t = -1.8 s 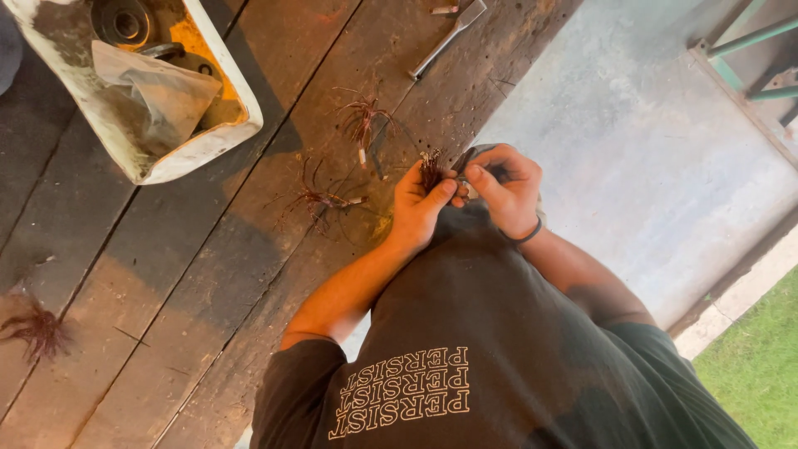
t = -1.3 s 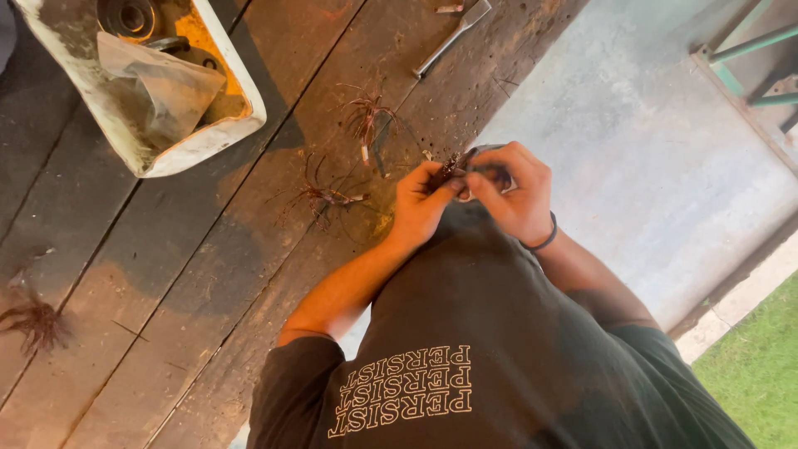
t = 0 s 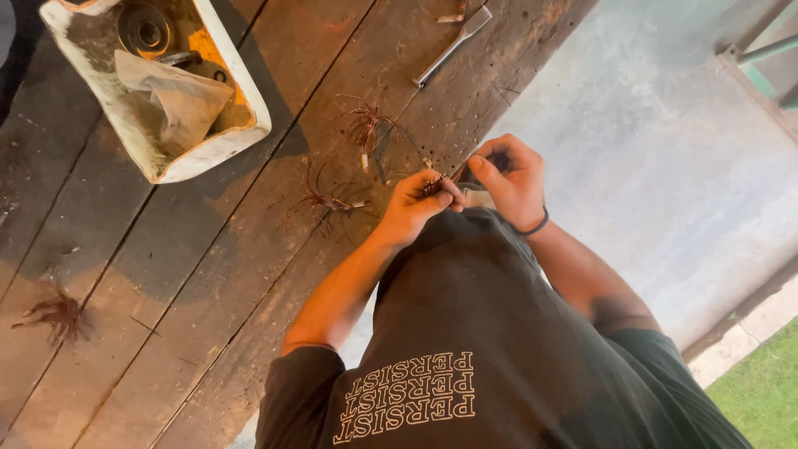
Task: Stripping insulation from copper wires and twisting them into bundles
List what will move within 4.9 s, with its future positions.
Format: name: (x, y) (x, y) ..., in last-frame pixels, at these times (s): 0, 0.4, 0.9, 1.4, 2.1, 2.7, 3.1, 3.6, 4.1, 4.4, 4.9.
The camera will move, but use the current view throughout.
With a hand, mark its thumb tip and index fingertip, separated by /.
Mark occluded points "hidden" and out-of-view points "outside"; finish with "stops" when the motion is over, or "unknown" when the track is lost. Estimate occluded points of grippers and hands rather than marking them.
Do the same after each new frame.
bundle of reddish copper wires: (434, 187) (430, 181) (464, 220) (480, 188) (461, 185) (452, 189) (446, 177) (442, 167) (442, 170) (443, 182) (422, 141)
left hand: (454, 196)/(456, 191) (441, 190)/(442, 185) (441, 214)/(449, 206) (464, 187)/(472, 178) (444, 177)/(456, 172) (428, 180)/(448, 169) (441, 172)/(447, 170) (441, 167)/(444, 164) (445, 171)/(445, 168) (445, 174)/(446, 169) (427, 146)/(435, 166)
right hand: (473, 159)/(481, 155) (448, 195)/(446, 189) (459, 203)/(445, 209) (490, 185)/(486, 188) (480, 178)/(479, 201) (485, 178)/(480, 196) (480, 173)/(479, 180) (487, 185)/(483, 187) (485, 186)/(487, 188) (486, 187)/(488, 207) (467, 199)/(464, 211)

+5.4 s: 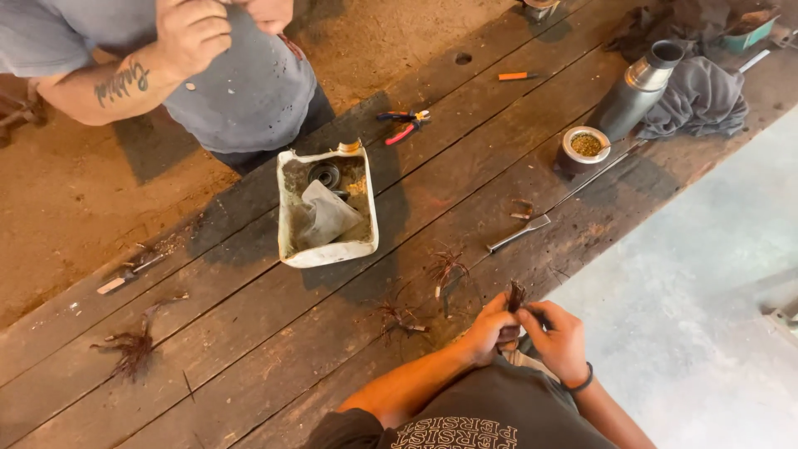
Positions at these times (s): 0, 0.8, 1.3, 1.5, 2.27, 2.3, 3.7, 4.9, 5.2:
bundle of reddish copper wires: (515, 304) (540, 308) (532, 304) (527, 302) (537, 314) (544, 315) outside (467, 369) (506, 407)
left hand: (520, 322)/(517, 310) (538, 330)/(530, 341) (533, 315)/(541, 319) (527, 313)/(531, 315) (547, 329)/(546, 327) (551, 330)/(550, 327) outside (497, 375)/(501, 371) (535, 425)/(537, 422)
right hand: (523, 316)/(524, 312) (538, 302)/(556, 328) (540, 313)/(543, 312) (536, 310)/(537, 303) (555, 328)/(554, 324) (557, 328)/(558, 325) outside/(704, 447) (496, 373)/(504, 369) (533, 416)/(546, 432)

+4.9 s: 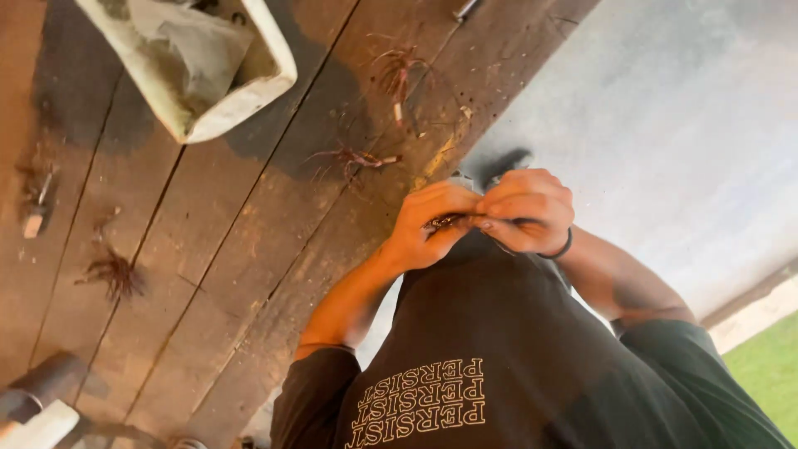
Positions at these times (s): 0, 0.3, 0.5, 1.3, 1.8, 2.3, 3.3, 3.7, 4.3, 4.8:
bundle of reddish copper wires: (444, 222) (497, 249) (539, 289) (478, 305) (418, 268) (395, 257) (396, 272) (403, 268) (397, 253) (399, 257)
left hand: (482, 219)/(486, 212) (531, 258)/(534, 253) (558, 296)/(560, 292) (496, 319)/(499, 317) (434, 282)/(439, 270) (413, 275)/(412, 267) (412, 283)/(414, 277) (417, 273)/(422, 268) (412, 259)/(418, 251) (418, 271)/(420, 257)
right hand: (480, 216)/(490, 212) (529, 250)/(544, 264) (558, 293)/(575, 292) (506, 295)/(513, 279) (446, 262)/(451, 261) (426, 255)/(432, 256) (439, 273)/(431, 275) (435, 274)/(427, 262) (431, 273)/(431, 271) (427, 278)/(424, 271)

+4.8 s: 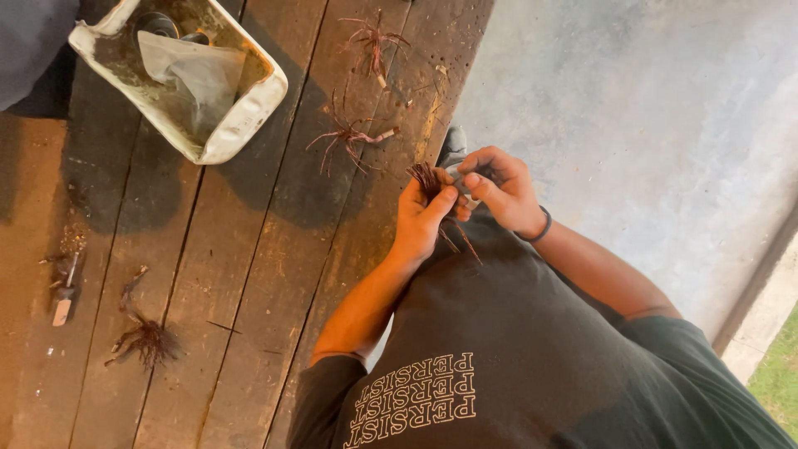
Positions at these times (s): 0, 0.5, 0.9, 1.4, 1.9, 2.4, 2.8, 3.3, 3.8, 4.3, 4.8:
bundle of reddish copper wires: (430, 186) (424, 184) (428, 185) (432, 176) (431, 173) (428, 174) (409, 180) (424, 174) (427, 164) (432, 172) (423, 169)
left hand: (452, 190)/(450, 182) (446, 184)/(446, 178) (451, 185)/(449, 180) (451, 184)/(446, 171) (445, 183)/(445, 174) (444, 183)/(442, 179) (427, 178)/(425, 177) (440, 180)/(439, 176) (438, 172)/(436, 170) (446, 179)/(442, 178) (437, 180)/(435, 175)
right hand: (464, 179)/(458, 175) (453, 191)/(446, 171) (452, 182)/(448, 171) (461, 171)/(456, 165) (450, 177)/(450, 170) (451, 175)/(452, 177) (509, 135)/(507, 126) (442, 168)/(448, 166) (457, 165)/(455, 175) (440, 168)/(442, 154) (454, 162)/(456, 163)

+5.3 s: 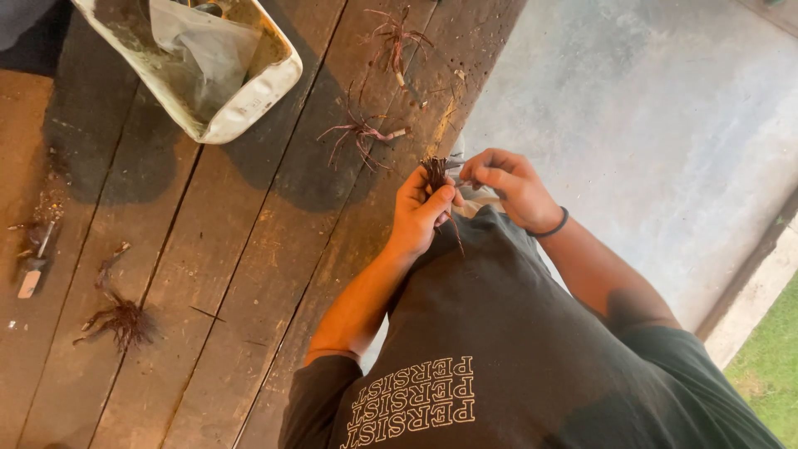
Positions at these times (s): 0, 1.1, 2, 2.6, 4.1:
left hand: (452, 187)/(449, 182) (454, 185)/(445, 189) (440, 174)/(434, 178) (452, 177)/(444, 185) (445, 185)/(445, 180)
right hand: (476, 170)/(472, 171) (453, 180)/(456, 176) (454, 170)/(457, 172) (450, 174)/(459, 172) (447, 183)/(457, 176)

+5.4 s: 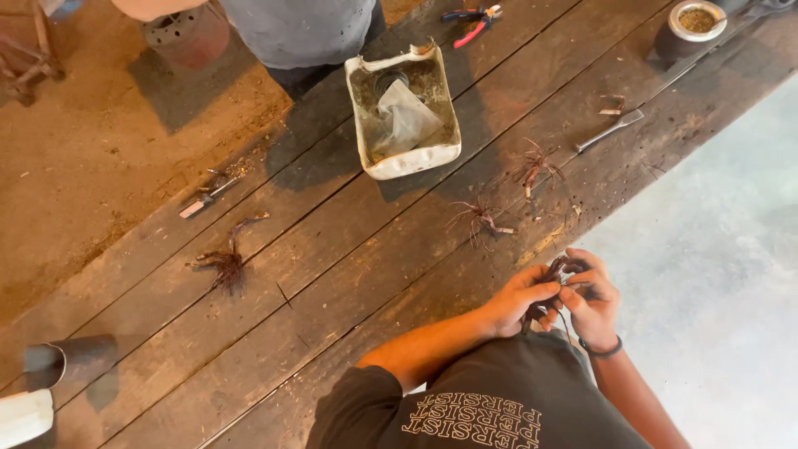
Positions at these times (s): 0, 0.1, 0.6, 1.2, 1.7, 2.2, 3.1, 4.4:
bundle of reddish copper wires: (550, 279) (548, 277) (549, 273) (546, 274) (558, 280) (622, 347) outside (552, 286)
left hand: (558, 286)/(560, 285) (559, 285)/(562, 289) (557, 282)/(561, 285) (553, 281)/(556, 286) (549, 289)/(553, 289) (605, 333)/(605, 329) outside (574, 289)/(563, 301)
right hand: (560, 289)/(567, 287) (560, 294)/(569, 291) (557, 292)/(567, 293) (559, 291)/(564, 291) (568, 306)/(575, 300) (668, 389)/(663, 387) outside (591, 297)/(599, 292)

